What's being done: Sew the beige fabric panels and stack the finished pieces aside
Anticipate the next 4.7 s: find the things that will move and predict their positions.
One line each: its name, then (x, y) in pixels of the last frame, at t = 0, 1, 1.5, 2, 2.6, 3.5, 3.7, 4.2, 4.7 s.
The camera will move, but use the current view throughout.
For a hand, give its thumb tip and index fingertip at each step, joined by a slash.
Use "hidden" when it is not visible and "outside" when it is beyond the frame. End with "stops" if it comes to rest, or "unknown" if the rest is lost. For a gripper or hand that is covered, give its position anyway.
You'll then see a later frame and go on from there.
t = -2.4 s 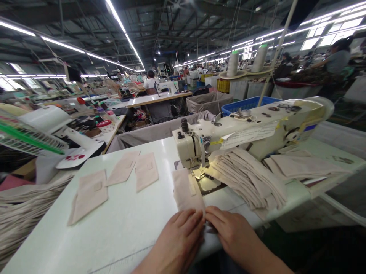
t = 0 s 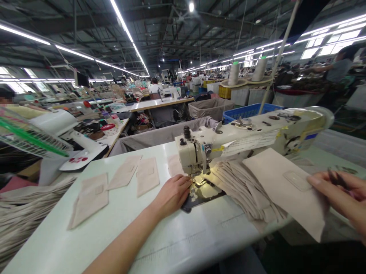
beige fabric panel: (176, 169) (159, 176) stops
beige fabric panel: hidden (202, 238) (199, 228) (195, 226) (194, 222) (194, 221) (194, 219) (192, 217) (190, 206)
dark thread snips: hidden hidden hidden (227, 259) (223, 257) (222, 254) (220, 252) (217, 250) (214, 242)
left hand: (191, 189)/(195, 185) (184, 196)/(187, 203) (188, 186)/(189, 193) (187, 184)/(188, 189) (186, 182)/(186, 187) (186, 181)/(186, 186) (186, 180)/(187, 185) (172, 196)/(174, 198) (201, 248)/(209, 235)

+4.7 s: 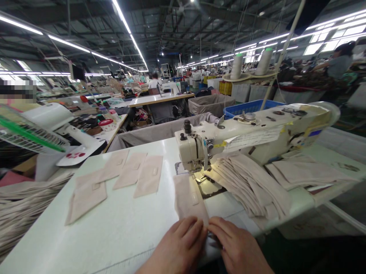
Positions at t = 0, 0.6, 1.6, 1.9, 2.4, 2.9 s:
beige fabric panel: (190, 202) (186, 192) (181, 177) (180, 173) (178, 167) (176, 163)
dark thread snips: (214, 238) (209, 225) (213, 225) stops
left hand: (200, 244)/(208, 231) (199, 230)/(206, 225) (191, 204)/(200, 197) (190, 198)/(198, 193) (189, 189)/(196, 185) (187, 183)/(194, 179)
right hand: (230, 247)/(208, 233) (222, 227)/(202, 216) (227, 230)/(206, 210) stops

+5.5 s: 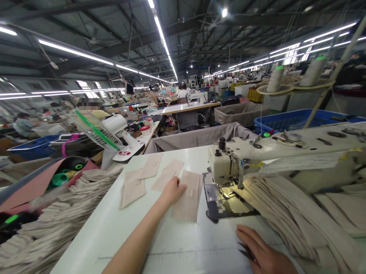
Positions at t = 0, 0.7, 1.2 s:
beige fabric panel: (187, 196) (181, 233) (195, 230)
dark thread snips: (246, 251) (229, 268) (248, 259)
left hand: (184, 187)/(180, 186) (176, 211)/(172, 211) (188, 209)/(184, 208)
right hand: (262, 258)/(236, 234) outside/(218, 249) (262, 265)/(236, 239)

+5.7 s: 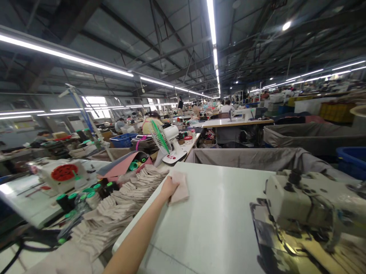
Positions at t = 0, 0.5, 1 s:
beige fabric panel: (179, 186) (183, 181) (190, 172)

